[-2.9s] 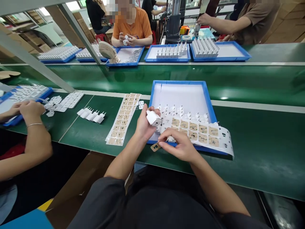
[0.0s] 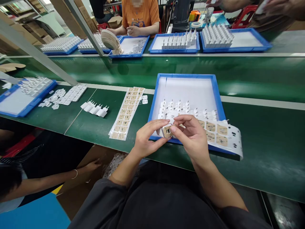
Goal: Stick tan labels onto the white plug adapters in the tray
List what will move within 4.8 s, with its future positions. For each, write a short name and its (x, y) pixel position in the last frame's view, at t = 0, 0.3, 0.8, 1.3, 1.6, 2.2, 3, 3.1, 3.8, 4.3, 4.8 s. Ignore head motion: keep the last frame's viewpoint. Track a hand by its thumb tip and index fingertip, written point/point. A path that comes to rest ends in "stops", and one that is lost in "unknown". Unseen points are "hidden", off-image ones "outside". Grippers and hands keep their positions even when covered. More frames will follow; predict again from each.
white plug adapter: (165, 131) (165, 131) (164, 130) (164, 130) (165, 131) (162, 129) (164, 134) (162, 134) (108, 113) (105, 111) hidden
tan label: (167, 131) (167, 131) (165, 132) (164, 133) (165, 134) (162, 130) (164, 137) (162, 136) hidden hidden hidden
left hand: (170, 137)/(170, 122) (170, 137)/(170, 122) (167, 136)/(165, 123) (169, 133)/(164, 127) (169, 134)/(166, 131) (167, 135)/(158, 126) (168, 139)/(163, 132) (167, 137)/(162, 130) (110, 114)/(106, 110) (107, 113)/(103, 109) (112, 107)/(106, 106)
right hand: (171, 127)/(174, 120) (170, 126)/(174, 119) (167, 127)/(169, 121) (167, 127)/(168, 125) (168, 129)/(169, 127) (166, 134)/(165, 123) (169, 129)/(165, 130) (167, 130)/(162, 131) (128, 169)/(122, 167) (142, 164)/(137, 165) (160, 164)/(157, 160)

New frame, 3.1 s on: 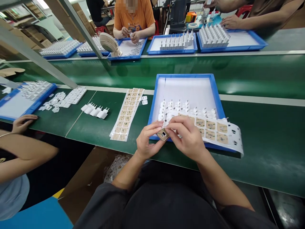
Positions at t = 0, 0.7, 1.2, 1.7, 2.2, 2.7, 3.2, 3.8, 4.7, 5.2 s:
white plug adapter: (163, 133) (109, 115) (106, 113) hidden hidden hidden hidden hidden hidden hidden
white plug adapter: hidden hidden hidden hidden hidden hidden hidden (159, 127) (163, 134) (162, 134)
tan label: hidden hidden hidden hidden hidden hidden (189, 126) (182, 130) (169, 134) (166, 135)
white backing sheet of tan labels: (206, 130) (206, 130) (206, 130) (206, 130) (206, 130) (207, 129) (198, 123) (200, 125) stops
left hand: (167, 137)/(162, 129) (110, 116)/(106, 112) (107, 115)/(103, 111) (112, 109)/(106, 107) (175, 117)/(169, 115) (180, 119)/(173, 112) (173, 112)/(172, 104) (158, 130)/(157, 127) (165, 138)/(163, 129) (165, 138)/(164, 129)
right hand: (168, 129)/(163, 130) (130, 170)/(124, 168) (143, 165)/(138, 166) (162, 164)/(158, 160) (202, 165)/(192, 161) (182, 123)/(178, 121) (194, 127)/(194, 127) (188, 130)/(188, 130) (174, 130)/(175, 129) (171, 130)/(172, 130)

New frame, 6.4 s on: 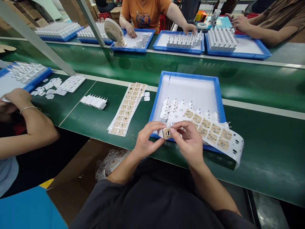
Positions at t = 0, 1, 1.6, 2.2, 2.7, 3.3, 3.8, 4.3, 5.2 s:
white plug adapter: (165, 133) (165, 131) (167, 134) (167, 133) (168, 135) (135, 118) (108, 105) (97, 99) hidden
tan label: (167, 133) (166, 132) (168, 136) (166, 135) (168, 137) (142, 163) hidden hidden hidden
white backing sheet of tan labels: (208, 128) (208, 128) (208, 128) (208, 128) (208, 128) (208, 128) (208, 128) (208, 128) (202, 124)
row of white plug adapters: (93, 102) (93, 102) (93, 102) (93, 102) (93, 102) (93, 102) (92, 100) (80, 96) (85, 99)
left hand: (166, 136)/(166, 128) (166, 136)/(164, 127) (168, 136)/(165, 132) (168, 137)/(162, 131) (169, 139)/(165, 134) (138, 121)/(130, 111) (108, 107)/(106, 104) (97, 104)/(94, 100) (182, 111)/(181, 108)
right hand: (172, 128)/(173, 129) (166, 134)/(166, 127) (170, 131)/(167, 128) (171, 133)/(167, 126) (172, 130)/(168, 130) (141, 159)/(140, 162) (125, 166)/(120, 163) (141, 164)/(136, 163) (197, 117)/(194, 110)

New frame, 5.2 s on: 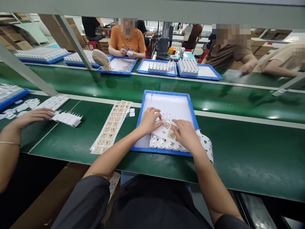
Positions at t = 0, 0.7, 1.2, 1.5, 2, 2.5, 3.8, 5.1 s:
white plug adapter: hidden hidden (147, 121) (147, 130) (139, 143) (144, 147) stops
tan label: hidden hidden (170, 137) (167, 136) (144, 159) (147, 151) (146, 148) (146, 149)
white backing sheet of tan labels: (179, 133) (185, 140) (180, 138) stops
left hand: (163, 123)/(161, 121) (166, 123)/(164, 118) (151, 119)/(152, 116) (146, 133)/(147, 128) (135, 148)/(134, 137) (145, 152)/(144, 142) (146, 151)/(145, 142) (145, 148)/(142, 147)
right hand: (175, 127)/(172, 122) (170, 128)/(166, 128) (174, 135)/(174, 136) (172, 135)/(170, 136) (150, 153)/(149, 155) (151, 146)/(151, 143) (149, 143)/(150, 139) (147, 144)/(145, 143)

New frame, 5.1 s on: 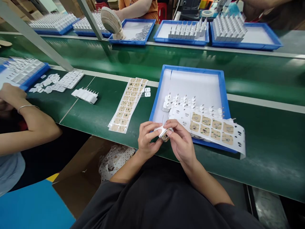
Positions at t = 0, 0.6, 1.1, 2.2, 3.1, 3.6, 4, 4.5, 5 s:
white plug adapter: (163, 132) (161, 132) (161, 135) (96, 101) hidden hidden hidden hidden hidden
tan label: hidden hidden hidden hidden hidden hidden (207, 121) (197, 121) (196, 127)
white backing sheet of tan labels: (208, 128) (208, 128) (208, 128) (208, 128) (215, 128) (211, 128) stops
left hand: (163, 134)/(161, 133) (164, 135)/(157, 129) (164, 137)/(158, 133) (101, 103)/(96, 101) (192, 111)/(190, 110) (192, 109)/(191, 114) (181, 99)/(185, 98) (164, 112)/(167, 105) (162, 109)/(162, 111)
right hand: (167, 131)/(164, 129) (161, 137)/(160, 126) (166, 129)/(164, 131) (130, 166)/(126, 164) (203, 114)/(198, 112) (202, 114)/(198, 116) (214, 117)/(213, 117) (204, 120)/(202, 117) (196, 125)/(194, 125)

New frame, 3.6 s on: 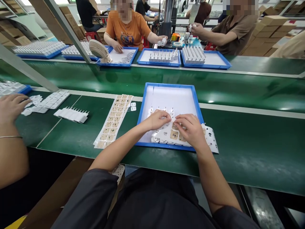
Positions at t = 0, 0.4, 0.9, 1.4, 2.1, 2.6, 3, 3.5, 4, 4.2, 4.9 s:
white plug adapter: hidden hidden (149, 119) (149, 119) (149, 120) (147, 137) (150, 143) (149, 142) (149, 142) stops
tan label: hidden (181, 127) (173, 128) (172, 133) (169, 132) (160, 142) (153, 142) (151, 143) (150, 143) (150, 142) (148, 141)
left hand: (170, 118)/(170, 122) (160, 110)/(164, 109) (148, 123)/(150, 117) (147, 121)/(147, 122) (145, 122)/(149, 117) (147, 142)/(146, 132) (152, 149)/(150, 136) (151, 147)/(149, 136) (151, 147)/(150, 136) stops
right hand: (177, 122)/(174, 124) (185, 124)/(185, 123) (178, 127)/(176, 125) (172, 132)/(170, 132) (174, 130)/(172, 129) (164, 138)/(166, 136) (156, 139)/(159, 136) (155, 140)/(158, 138) (155, 139)/(157, 137) (154, 139)/(157, 137) (152, 137)/(151, 134)

